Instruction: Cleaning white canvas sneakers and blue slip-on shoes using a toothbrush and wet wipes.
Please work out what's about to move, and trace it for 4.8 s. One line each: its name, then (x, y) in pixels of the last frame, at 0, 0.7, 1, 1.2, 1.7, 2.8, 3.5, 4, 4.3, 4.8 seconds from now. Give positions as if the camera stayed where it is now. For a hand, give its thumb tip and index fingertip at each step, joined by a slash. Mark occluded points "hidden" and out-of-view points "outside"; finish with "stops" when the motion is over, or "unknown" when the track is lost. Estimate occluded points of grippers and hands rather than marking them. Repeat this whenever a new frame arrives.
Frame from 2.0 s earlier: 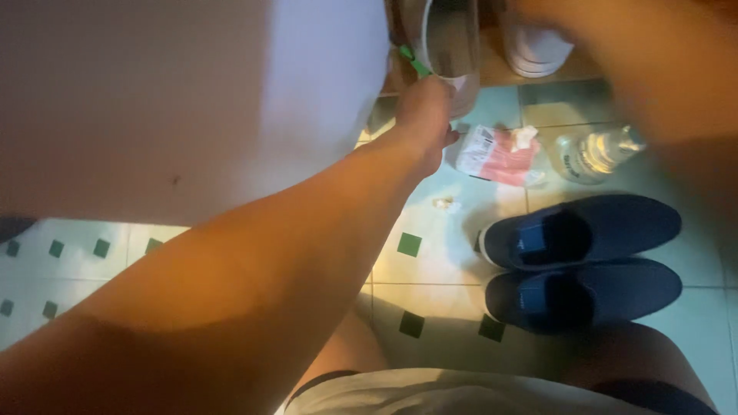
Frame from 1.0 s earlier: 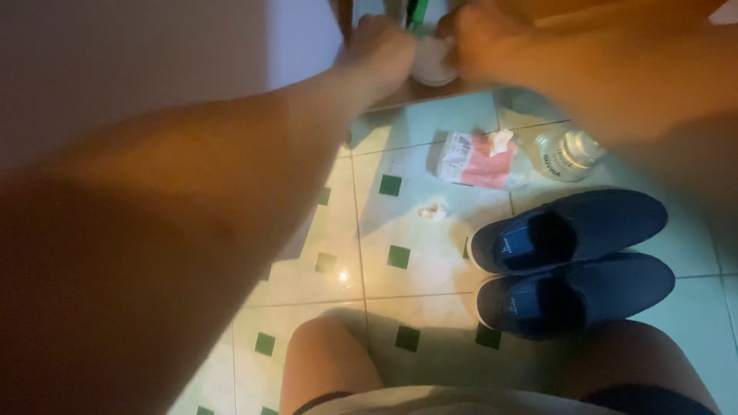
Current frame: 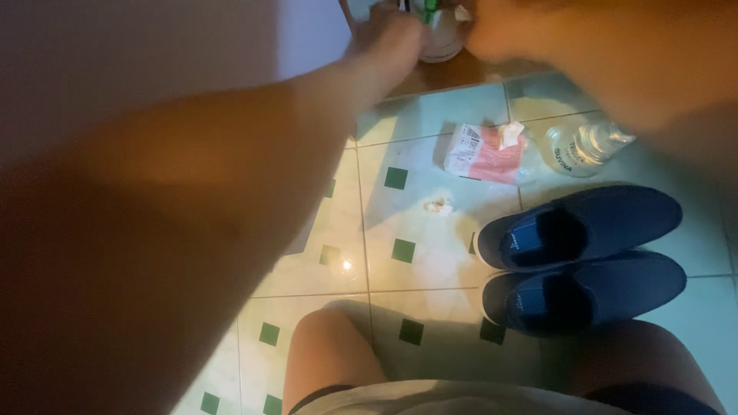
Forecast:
white canvas sneaker: (371, 9) outside stops
white canvas sneaker: (442, 25) outside stops
green toothbrush: (430, 9) (547, 66) (569, 102) (603, 120) (614, 99) (727, 68) (683, 45) outside outside outside
navy blue slip-on shoe: (579, 227) (579, 227) (579, 227) (607, 200) (595, 220) hidden hidden hidden hidden hidden
small crumpled white wipe: (462, 13) (552, 99) (586, 131) (615, 153) (654, 128) outside outside outside outside outside
left hand: (426, 31)/(421, 37) (487, 175)/(484, 178) (484, 244)/(486, 222) (503, 227)/(496, 210) (486, 216)/(504, 184) (315, 400)/outside (324, 363)/(265, 367) (336, 368)/(272, 357) (342, 374)/(258, 361) (308, 380)/(257, 314)
right hand: (470, 42)/(460, 27) (513, 102)/(504, 104) (554, 141)/(547, 148) (578, 158)/(572, 168) (600, 133)/(585, 154) outside/(716, 171) (733, 96)/(712, 98) outside outside outside

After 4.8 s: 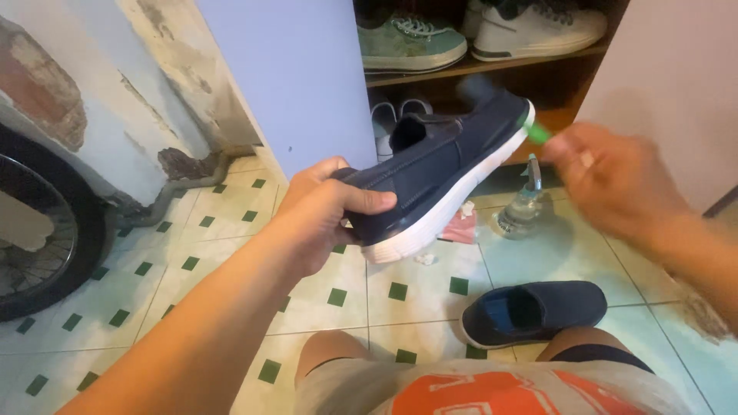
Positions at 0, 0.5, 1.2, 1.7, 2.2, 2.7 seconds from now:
green toothbrush: (536, 133) (549, 127) (498, 169) (491, 166) (559, 125) (541, 123)
navy blue slip-on shoe: (441, 167) (448, 159) (440, 148) (433, 163) (443, 165) (462, 141)
small crumpled white wipe: (586, 159) (604, 150) (555, 188) (544, 181) (599, 149) (595, 147)
left hand: (388, 199)/(363, 186) (385, 184)/(371, 174) (392, 158)/(394, 160) (391, 173)/(387, 169) (413, 198)/(388, 187) (414, 220)/(390, 189)
right hand: (555, 147)/(552, 154) (574, 139)/(576, 146) (531, 172)/(531, 176) (505, 185)/(513, 192) (575, 139)/(576, 156) (575, 135)/(578, 148)

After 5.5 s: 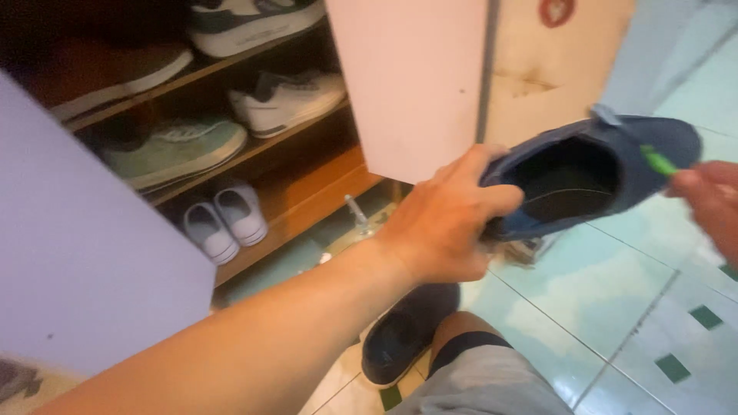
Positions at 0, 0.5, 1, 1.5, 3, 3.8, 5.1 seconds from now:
green toothbrush: hidden (408, 127) (247, 181) (197, 210) (276, 211) (288, 197) (278, 235)
navy blue slip-on shoe: (588, 175) (338, 179) (180, 257) (111, 316) (164, 289) (181, 289) (218, 282)
small crumpled white wipe: hidden (448, 135) (289, 173) (233, 199) (322, 204) (329, 203) (320, 225)
left hand: (490, 246)/(512, 217) (309, 279)/(288, 250) (182, 357)/(142, 341) outside/(71, 414) (173, 378)/(117, 386) (172, 331)/(146, 338) (182, 307)/(187, 299)

